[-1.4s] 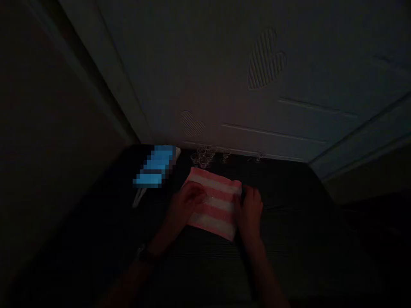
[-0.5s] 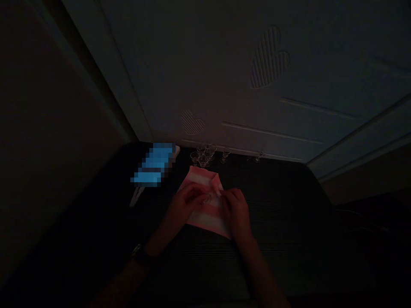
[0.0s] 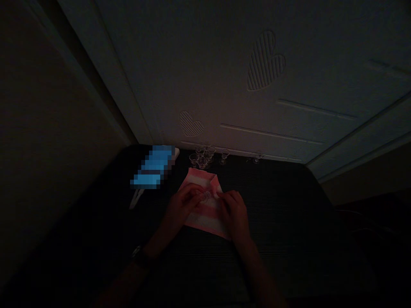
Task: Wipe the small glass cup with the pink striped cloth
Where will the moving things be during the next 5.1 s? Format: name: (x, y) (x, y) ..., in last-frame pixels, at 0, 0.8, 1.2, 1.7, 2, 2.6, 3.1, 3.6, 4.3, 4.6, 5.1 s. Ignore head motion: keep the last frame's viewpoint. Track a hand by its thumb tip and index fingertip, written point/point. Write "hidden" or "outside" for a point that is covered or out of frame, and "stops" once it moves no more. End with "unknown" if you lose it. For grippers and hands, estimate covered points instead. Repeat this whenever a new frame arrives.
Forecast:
left hand: (202, 196)/(202, 193) (204, 198)/(206, 196) (207, 200)/(206, 198) (207, 198)/(204, 202) (207, 199)/(203, 205) (205, 199)/(203, 206) (205, 198)/(202, 208) (206, 198)/(204, 206) (205, 197)/(204, 208) (205, 197)/(203, 208) (204, 197)/(205, 197)
right hand: (222, 202)/(216, 196) (220, 205)/(211, 197) (224, 202)/(216, 196) (225, 201)/(218, 197) (221, 205)/(212, 199) (220, 205)/(212, 201) (222, 202)/(216, 199) (216, 207)/(209, 203) (222, 204)/(216, 201) stops

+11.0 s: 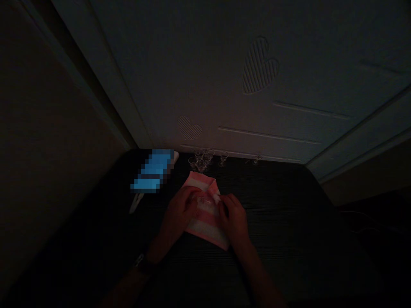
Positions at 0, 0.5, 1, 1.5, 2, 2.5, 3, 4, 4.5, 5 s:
small clear glass cup: (205, 201) (207, 202) (208, 204) (209, 205) (209, 206) (209, 204) (211, 203) (212, 205) (210, 207) (211, 208)
left hand: (195, 199)/(202, 193) (203, 205)/(207, 200) (205, 205)/(206, 200) (204, 204)/(207, 199) (207, 207)/(210, 201) (205, 205)/(209, 199) (206, 207)/(210, 200) (206, 205)/(209, 199) (208, 207)/(214, 201) (205, 207)/(213, 200)
right hand: (223, 204)/(216, 199) (225, 201)/(221, 197) (220, 206)/(215, 197) (222, 206)/(216, 199) (218, 206)/(219, 204) (230, 198)/(225, 208) (231, 198)/(228, 199) (222, 202)/(218, 202) (217, 208)/(213, 208) (221, 204)/(218, 205)

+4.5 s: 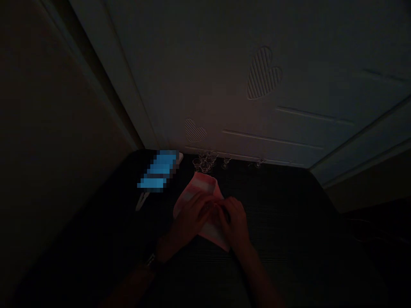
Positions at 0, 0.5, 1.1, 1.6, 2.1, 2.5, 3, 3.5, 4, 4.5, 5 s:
small clear glass cup: (213, 207) (214, 209) (208, 202) (206, 203) (208, 205) (208, 200) (210, 203) (209, 203) (210, 203) (212, 201) (210, 199)
left hand: (210, 207)/(216, 202) (208, 207)/(215, 201) (209, 204)/(207, 193) (209, 203)/(210, 193) (212, 208)/(212, 197) (210, 204)/(210, 193) (212, 208)/(213, 198) (210, 206)/(212, 198) (210, 207)/(213, 199) (210, 208)/(215, 200) (208, 205)/(212, 191)

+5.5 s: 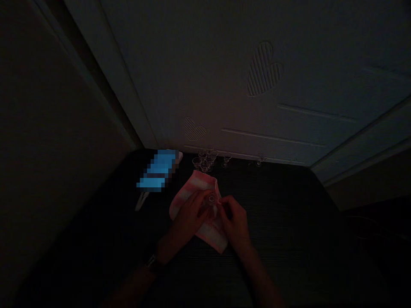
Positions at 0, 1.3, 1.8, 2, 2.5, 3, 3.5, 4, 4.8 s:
pink and white striped cloth: (202, 210) (204, 214) (204, 218) (204, 218) (206, 220) (207, 222) stops
left hand: (208, 208)/(214, 197) (206, 206)/(211, 202) (209, 209)/(216, 205) (210, 209)/(213, 208) (215, 216)/(217, 204) (214, 212)/(216, 206) (210, 203)/(210, 199) (210, 205)/(212, 198) (214, 206)/(216, 202)
right hand: (221, 208)/(217, 207) (218, 211)/(214, 209) (220, 208)/(221, 206) (219, 208)/(218, 206) (219, 207)/(218, 204) (220, 204)/(219, 206) (211, 214)/(213, 202) (218, 205)/(214, 206) (218, 207)/(218, 202)

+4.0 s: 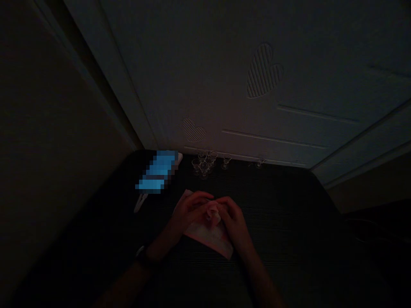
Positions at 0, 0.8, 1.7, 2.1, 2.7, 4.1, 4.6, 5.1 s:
left hand: (210, 204)/(212, 198) (214, 206)/(216, 201) (207, 200)/(210, 198) (211, 212)/(218, 204) (216, 218)/(217, 208) (214, 219)/(218, 207) (212, 212)/(215, 204) (216, 220)/(218, 207)
right hand: (218, 205)/(214, 205) (218, 206)/(218, 202) (221, 203)/(215, 204) (231, 203)/(225, 208) (230, 204)/(223, 210) (225, 203)/(221, 204) (224, 205)/(219, 206) (229, 201)/(226, 201)

